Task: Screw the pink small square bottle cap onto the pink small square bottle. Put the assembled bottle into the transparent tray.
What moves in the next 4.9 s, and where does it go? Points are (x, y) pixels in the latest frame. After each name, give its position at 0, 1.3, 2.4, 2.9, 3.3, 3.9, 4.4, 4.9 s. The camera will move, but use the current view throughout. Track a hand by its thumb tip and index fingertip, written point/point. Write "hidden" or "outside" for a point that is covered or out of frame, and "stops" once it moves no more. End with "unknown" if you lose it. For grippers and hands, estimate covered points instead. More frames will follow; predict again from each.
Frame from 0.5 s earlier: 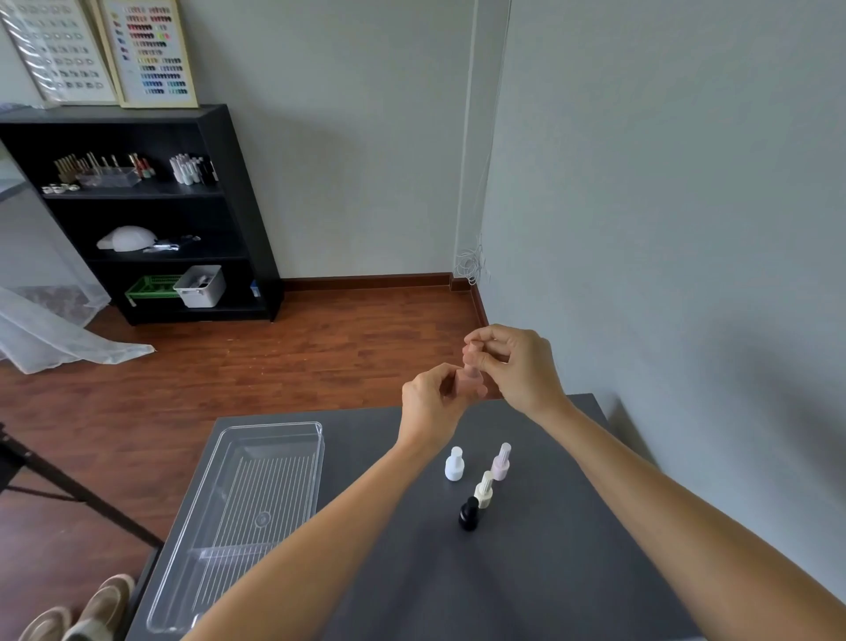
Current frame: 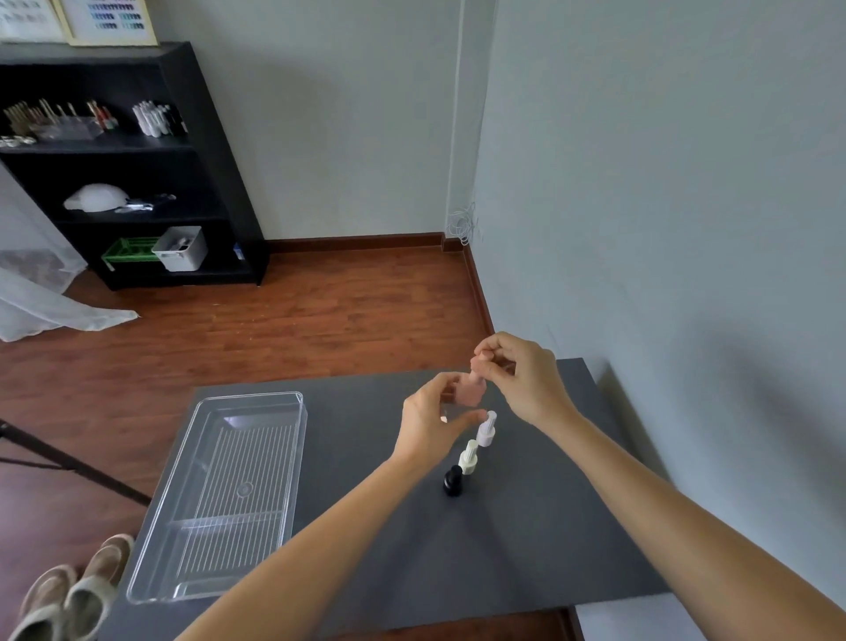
pink square nail polish bottle with cap: (471, 387) (284, 454) (276, 500) stops
black nail polish bottle: (453, 481) (215, 475) (251, 501) stops
white nail polish bottle: (439, 432) (439, 432) (439, 432) (439, 432) (442, 435) (341, 420) (187, 481) (208, 501)
cream nail polish bottle: (468, 457) (468, 457) (468, 457) (468, 457) (470, 458) (382, 427) (224, 456) (227, 500)
left hand: (487, 412)/(472, 388) (208, 473)/(206, 460) (281, 461)/(281, 427) (427, 432)/(434, 404) (432, 428)/(445, 420) (331, 418)/(334, 411) (177, 480)/(181, 471) (198, 499)/(204, 489)
right hand: (477, 362)/(479, 361) (289, 437)/(294, 431) (331, 458)/(328, 438) (472, 454)/(458, 436) (486, 450)/(471, 452) (392, 418)/(389, 415) (238, 444)/(235, 438) (230, 485)/(225, 488)

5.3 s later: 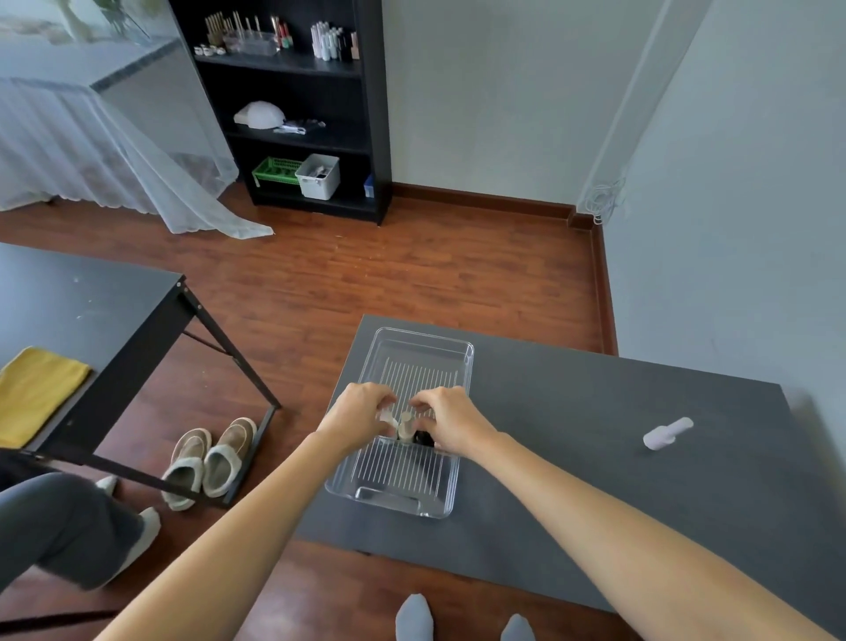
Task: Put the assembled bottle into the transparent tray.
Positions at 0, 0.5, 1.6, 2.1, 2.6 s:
pale lilac nail polish bottle: (665, 434) (665, 434) (627, 419) (482, 364) (376, 404)
left hand: (392, 433)/(392, 400) (525, 401)/(528, 378) (529, 465)/(515, 428) (423, 466)/(413, 432) (382, 482)/(348, 438)
right hand: (414, 418)/(410, 400) (591, 391)/(581, 386) (649, 411)/(642, 405) (496, 355)/(496, 348) (379, 384)/(372, 384)

